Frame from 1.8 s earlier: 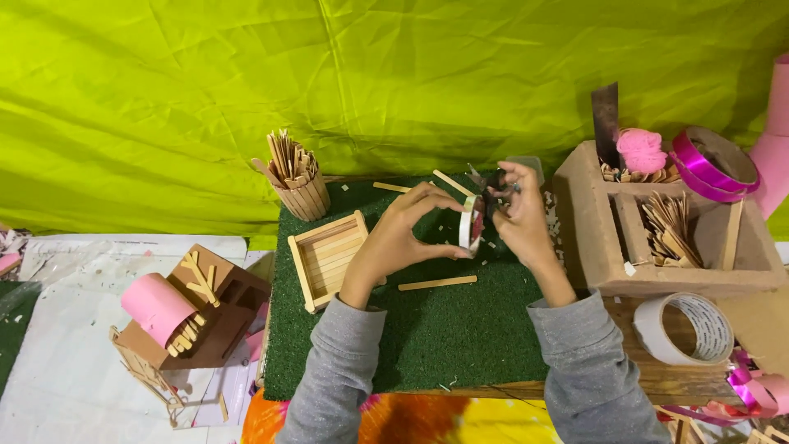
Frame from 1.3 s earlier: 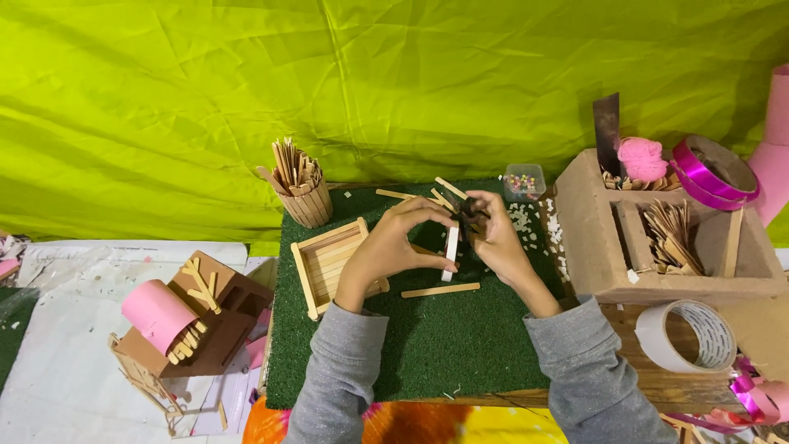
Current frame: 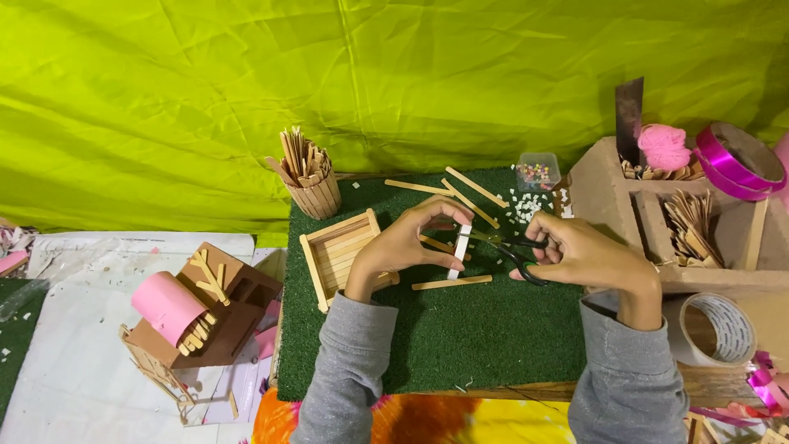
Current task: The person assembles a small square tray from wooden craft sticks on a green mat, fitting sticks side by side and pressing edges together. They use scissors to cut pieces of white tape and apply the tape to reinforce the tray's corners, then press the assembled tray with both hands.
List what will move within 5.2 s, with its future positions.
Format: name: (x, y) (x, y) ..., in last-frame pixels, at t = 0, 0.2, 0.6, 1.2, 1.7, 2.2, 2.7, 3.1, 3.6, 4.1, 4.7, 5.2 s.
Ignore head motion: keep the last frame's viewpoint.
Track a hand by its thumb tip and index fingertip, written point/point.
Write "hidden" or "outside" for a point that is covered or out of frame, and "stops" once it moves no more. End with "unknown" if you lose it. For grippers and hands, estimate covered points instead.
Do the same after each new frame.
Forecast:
black-handled scissors: (510, 252) (507, 252) (505, 251) (506, 246) (504, 241) (505, 231) (494, 212) (501, 215) (519, 205) (519, 203) (514, 210) (508, 210)
thin roll of white tape: (460, 250) (461, 252) (461, 253) (462, 252) (462, 253) (466, 255) (467, 253) (488, 258) (530, 253) stops
small piece of white tape: hidden hidden hidden hidden hidden (473, 226) (462, 193) (477, 200) (482, 201) (486, 207) (483, 213) (480, 220)
left hand: (456, 270)/(466, 226) (458, 271)/(468, 227) (458, 272)/(469, 228) (460, 271)/(470, 228) (468, 270)/(471, 223) (470, 280)/(468, 211) (470, 271)/(447, 194) (482, 272)/(460, 196) (488, 251)/(483, 204) (474, 230)/(484, 203) (468, 216)/(472, 191) (471, 230)/(473, 220)
right hand: (525, 277)/(533, 247) (523, 277)/(529, 249) (516, 278)/(528, 253) (535, 262)/(534, 246) (510, 278)/(518, 227) (500, 269)/(518, 214) (481, 229)/(499, 197) (504, 234)/(512, 200) (534, 223)/(541, 186) (495, 213)/(525, 185) (492, 219)/(514, 190) (489, 224)/(507, 194)

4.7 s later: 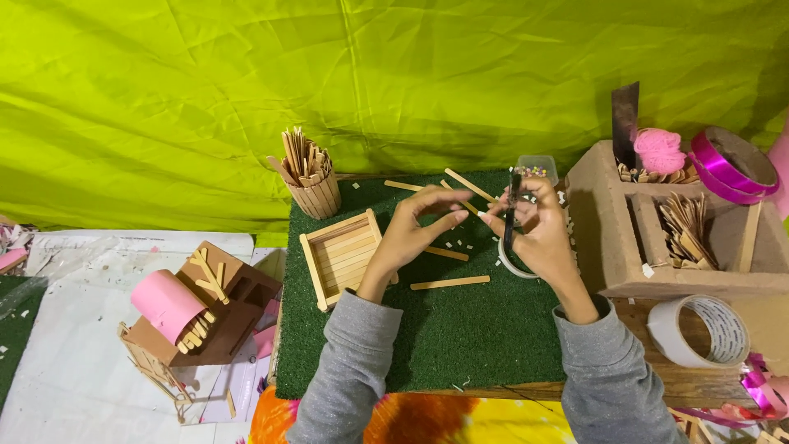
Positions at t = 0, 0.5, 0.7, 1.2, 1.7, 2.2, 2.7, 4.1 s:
black-handled scissors: (510, 210) (505, 210) (505, 212) (465, 217) (461, 219) (460, 221) (486, 206) (504, 224)
small piece of white tape: (480, 213) (477, 220) (475, 219) (437, 185) (439, 189) (440, 189) (439, 194) (431, 169)
left hand: (465, 216)/(468, 191) (468, 229)/(470, 220) (467, 227)/(468, 219) (449, 214)/(449, 208) (439, 204)/(440, 201) (438, 194)/(439, 193) (436, 202)/(437, 198) (446, 203)/(430, 170)
right hand: (489, 219)/(510, 190) (486, 224)/(503, 194) (484, 227)/(505, 192) (472, 232)/(488, 194) (461, 247)/(466, 224) (458, 244)/(458, 236) (488, 226)/(491, 210) (524, 244)/(530, 218)

